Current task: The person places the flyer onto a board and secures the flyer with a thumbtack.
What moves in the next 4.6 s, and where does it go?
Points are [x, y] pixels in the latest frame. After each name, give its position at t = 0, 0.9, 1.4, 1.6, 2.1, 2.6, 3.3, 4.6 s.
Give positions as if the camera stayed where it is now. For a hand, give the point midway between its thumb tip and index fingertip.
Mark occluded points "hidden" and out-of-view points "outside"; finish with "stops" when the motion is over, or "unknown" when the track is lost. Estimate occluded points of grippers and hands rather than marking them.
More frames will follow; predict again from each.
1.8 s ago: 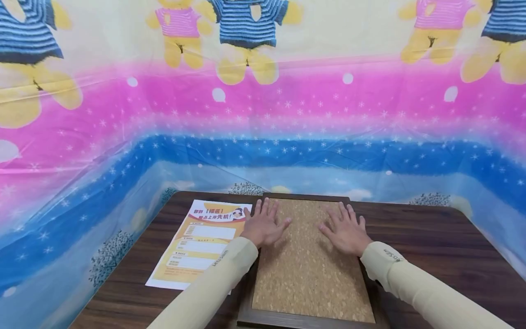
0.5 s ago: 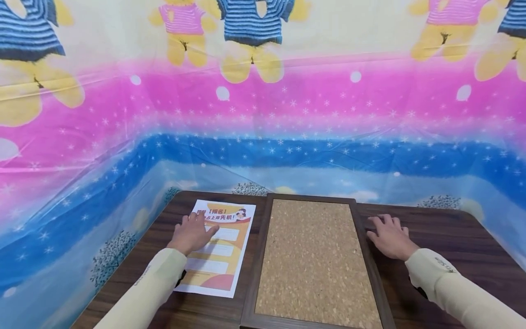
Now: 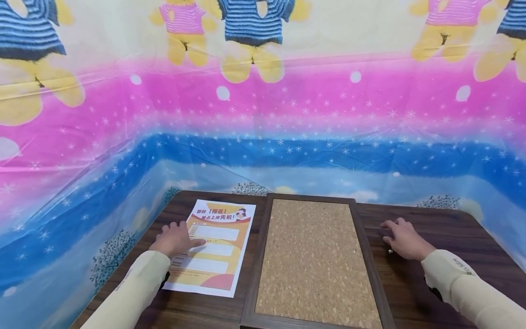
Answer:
left hand: [192, 230] [183, 240] [184, 241] [184, 241] [184, 242] [178, 233] [182, 243] [181, 238]
right hand: [371, 231] [377, 246] stops

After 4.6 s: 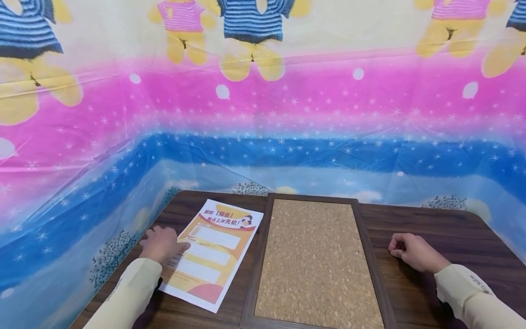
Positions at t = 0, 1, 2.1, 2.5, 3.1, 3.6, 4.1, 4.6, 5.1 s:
orange and white printed flyer: [211, 251] [204, 245] [206, 220] [217, 214] [246, 217] [268, 234] [283, 246] [300, 248] [309, 249]
small thumbtack: [390, 251] [390, 251] [391, 245] [393, 241] [396, 237] [398, 235] [394, 225] [381, 223] [364, 217]
left hand: [180, 239] [176, 236] [173, 205] [181, 200] [210, 203] [234, 212] [243, 228] [261, 233] [274, 237]
right hand: [381, 249] [381, 249] [382, 243] [383, 238] [386, 234] [388, 232] [384, 224] [372, 220] [355, 216]

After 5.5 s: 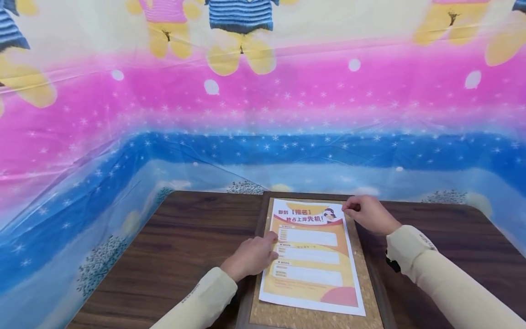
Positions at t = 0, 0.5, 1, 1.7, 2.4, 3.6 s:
small thumbtack: [344, 209] [325, 202] [311, 203] stops
right hand: [335, 210] [316, 203] [303, 203] stops

